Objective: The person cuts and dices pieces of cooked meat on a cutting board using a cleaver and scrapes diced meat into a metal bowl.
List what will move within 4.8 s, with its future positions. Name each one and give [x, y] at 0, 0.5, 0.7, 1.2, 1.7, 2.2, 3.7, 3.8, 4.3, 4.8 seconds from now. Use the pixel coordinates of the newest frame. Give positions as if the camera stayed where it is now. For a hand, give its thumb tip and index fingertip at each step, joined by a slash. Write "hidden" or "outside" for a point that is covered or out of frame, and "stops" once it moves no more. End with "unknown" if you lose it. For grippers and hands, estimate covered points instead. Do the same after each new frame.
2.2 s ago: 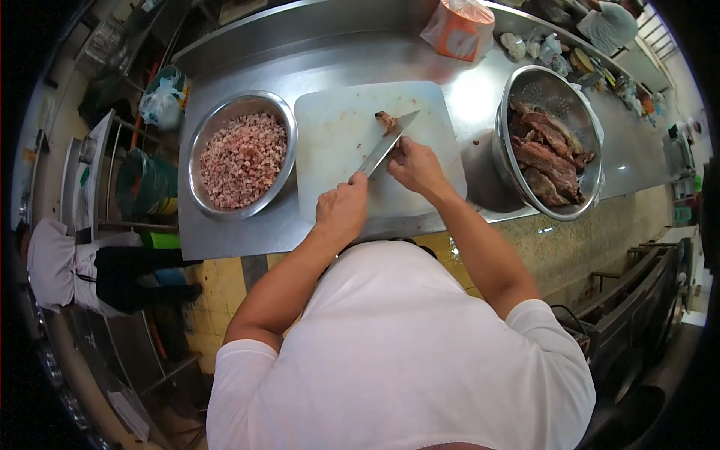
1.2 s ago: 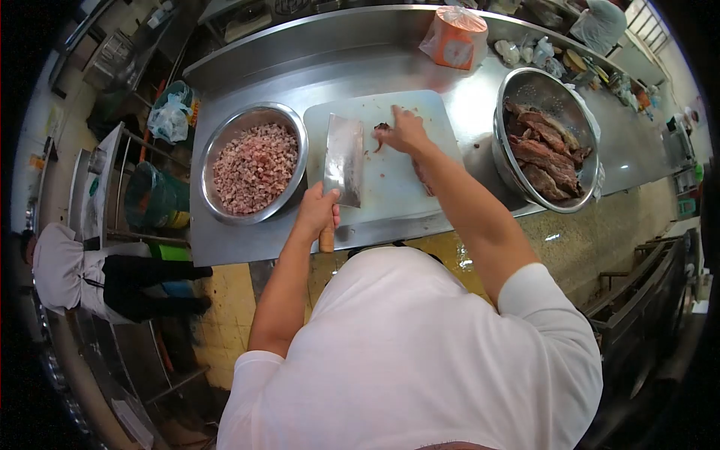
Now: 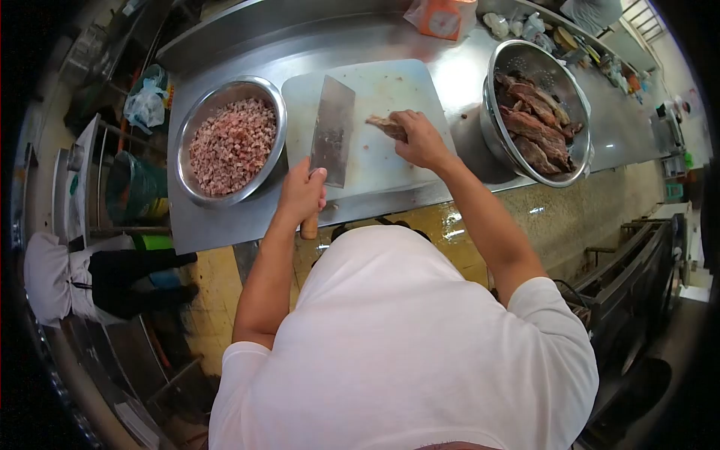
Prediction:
cleaver with wooden handle: [332, 135] [346, 145] [345, 139] [360, 137] [367, 127] [368, 122] [343, 135] [353, 131] [365, 121] [365, 115]
long piece of cooked meat: [390, 128] [375, 137] [372, 139] [373, 140] [375, 138] [373, 140] [365, 138] stops
left hand: [324, 170]/[320, 175] [329, 177]/[320, 182] [328, 175]/[320, 179] [337, 178]/[329, 178] [349, 165]/[338, 167] [352, 159]/[343, 157] [327, 179]/[317, 179] [332, 178]/[322, 177] [341, 165]/[332, 162] [340, 160]/[329, 156]
right hand: [399, 141]/[395, 119] [399, 142]/[392, 117] [391, 144]/[382, 124] [386, 141]/[382, 125] [386, 141]/[382, 120] [390, 144]/[383, 120] [377, 128]/[377, 117] stops

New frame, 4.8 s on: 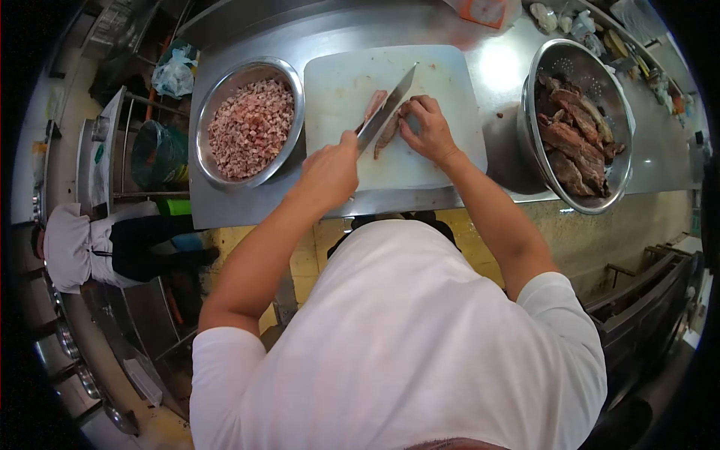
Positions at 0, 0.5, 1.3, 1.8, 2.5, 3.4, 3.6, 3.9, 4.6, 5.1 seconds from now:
cleaver with wooden handle: [385, 110] [387, 119] [388, 120] [383, 117] [369, 130] [416, 139] [411, 148] [416, 128] [298, 148] [317, 136]
long piece of cooked meat: [387, 132] [387, 134] [391, 130] [389, 135] [409, 152] [410, 157] [410, 160] [408, 165] [406, 156] [406, 156]
left hand: [353, 159]/[343, 153] [355, 169]/[347, 162] [356, 167]/[345, 164] [355, 159]/[347, 154] [347, 169]/[337, 166] [378, 192]/[373, 184] [385, 194]/[374, 192] [392, 161]/[380, 159] [296, 191]/[292, 194] [314, 181]/[310, 183]
right hand: [404, 123]/[405, 112] [403, 123]/[405, 113] [404, 120]/[407, 111] [403, 116]/[405, 106] [419, 137]/[416, 124] [428, 146]/[429, 137] [428, 144]/[429, 135] [425, 149]/[424, 134] [386, 121]/[366, 106] [384, 119]/[368, 106]

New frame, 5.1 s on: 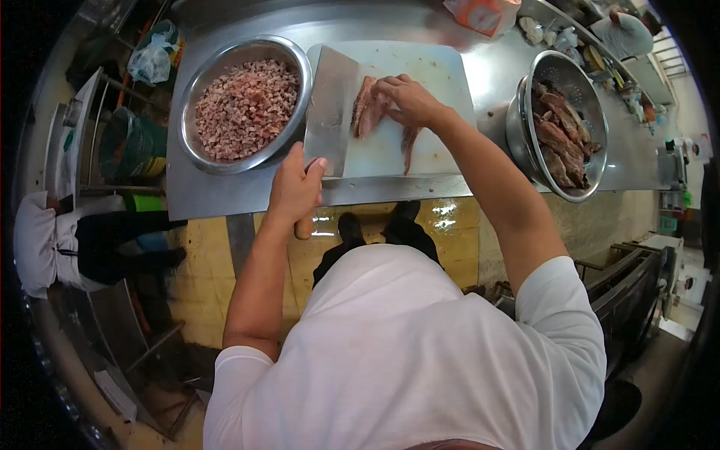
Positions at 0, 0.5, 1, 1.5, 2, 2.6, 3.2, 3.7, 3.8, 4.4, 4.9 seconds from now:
cleaver with wooden handle: [331, 115] [401, 154] [425, 131] [442, 126] [403, 108] [324, 113] [412, 140] [435, 139] [432, 135] [440, 140] [393, 102]
long piece of cooked meat: [409, 144] [442, 91] [409, 121] stops
left hand: [324, 161]/[318, 163] [367, 190]/[358, 192] [387, 177]/[379, 170] [394, 170]/[396, 160] [378, 148]/[371, 143] [315, 162]/[313, 155] [379, 170]/[372, 165] [391, 171]/[388, 166] [388, 168]/[386, 161] [393, 177]/[396, 163] [366, 145]/[363, 133]
right hand: [389, 108]/[374, 93] [441, 100]/[442, 93] [441, 147]/[438, 135] [437, 145]/[439, 140] [433, 146]/[433, 135] [385, 127]/[373, 121] [440, 145]/[440, 143] [443, 155]/[439, 145] [441, 153]/[436, 143] [438, 155]/[433, 151] [423, 148]/[419, 135]

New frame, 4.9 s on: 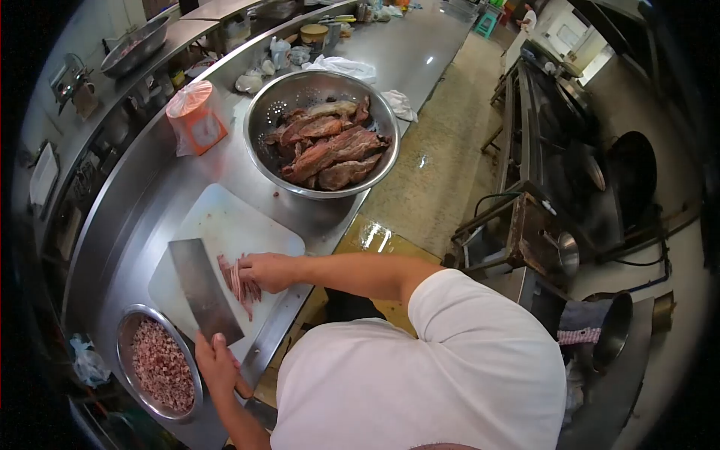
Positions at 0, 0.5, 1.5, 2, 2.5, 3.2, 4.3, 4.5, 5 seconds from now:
cleaver with wooden handle: [205, 292] [182, 345] [239, 290] [242, 268] [242, 255] [181, 363] [208, 308] [204, 301] [178, 316]
long piece of cooked meat: [243, 283] [243, 283] [243, 283] [243, 283] [243, 283] [243, 283] [243, 283] [243, 283] [225, 304]
left hand: [222, 335]/[215, 328] [208, 378]/[198, 369] [244, 328]/[239, 328] [258, 323]/[249, 318] [252, 309]/[246, 305] [213, 390]/[209, 386] [232, 347]/[226, 349] [232, 341]/[223, 343] [201, 349]/[202, 355]
right hand: [256, 285]/[244, 283] [212, 299]/[204, 299] [267, 278]/[255, 272] [263, 270]/[255, 264] [264, 269]/[257, 262] [206, 295]/[196, 299] [215, 278]/[211, 275] [215, 277]/[213, 275] [215, 297]/[201, 290]

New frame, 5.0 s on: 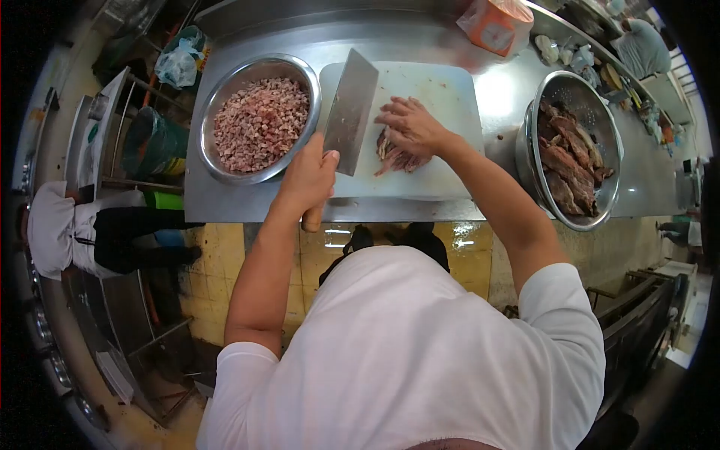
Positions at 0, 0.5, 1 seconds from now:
cleaver with wooden handle: [350, 112] [349, 132] [351, 132]
long piece of cooked meat: [402, 154] [397, 140] [417, 141]
left hand: [333, 155]/[324, 158] [339, 182]/[330, 179] [341, 178]/[333, 174]
right hand: [385, 137]/[379, 119] [396, 160]/[417, 128] [382, 155]/[383, 134]

